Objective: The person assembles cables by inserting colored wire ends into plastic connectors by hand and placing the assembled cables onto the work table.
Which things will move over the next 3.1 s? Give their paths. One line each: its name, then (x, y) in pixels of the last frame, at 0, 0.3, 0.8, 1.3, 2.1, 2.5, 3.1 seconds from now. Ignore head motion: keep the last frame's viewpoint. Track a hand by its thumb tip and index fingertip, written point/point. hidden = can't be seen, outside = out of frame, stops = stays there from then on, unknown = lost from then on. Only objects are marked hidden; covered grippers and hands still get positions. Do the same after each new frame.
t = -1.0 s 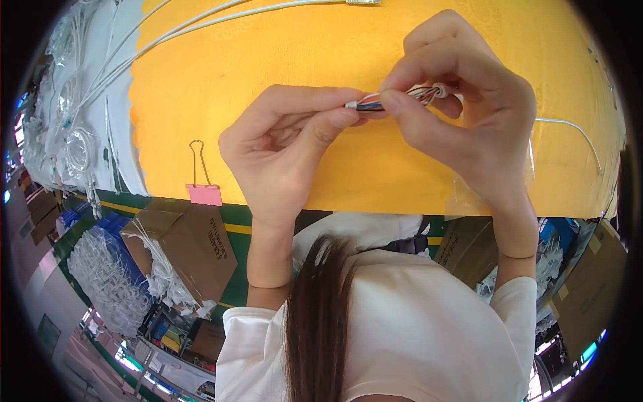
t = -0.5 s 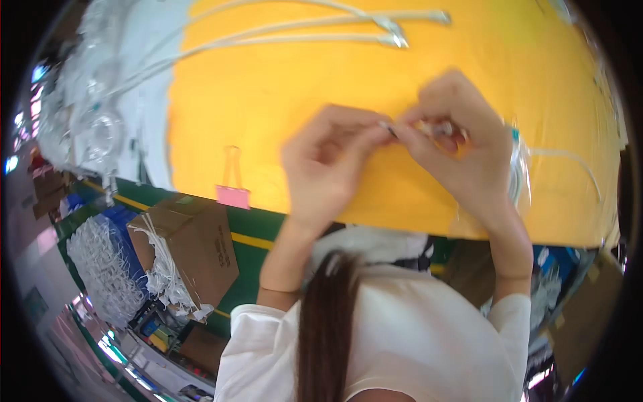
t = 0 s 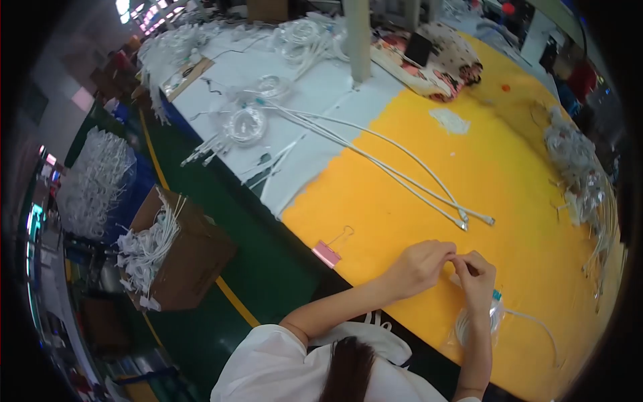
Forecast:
bagged coiled white cable with teal tag: (482, 320) (456, 326) (368, 208) (269, 119) stops
black smartphone: (418, 49) (418, 49) (418, 49) (418, 49) (426, 47) (423, 44) (442, 48)
left hand: (446, 255)/(450, 251) (463, 313)/(480, 263) (355, 180)/(333, 151) (273, 116)/(239, 104) (429, 60)/(415, 37) (428, 55)/(417, 33) (442, 80)/(436, 57)
right hand: (454, 262)/(453, 264) (481, 247)/(471, 248) (441, 281)/(452, 249) (457, 220)/(467, 201) (579, 220)/(584, 217) (577, 229)/(583, 217) (575, 213)/(581, 202)

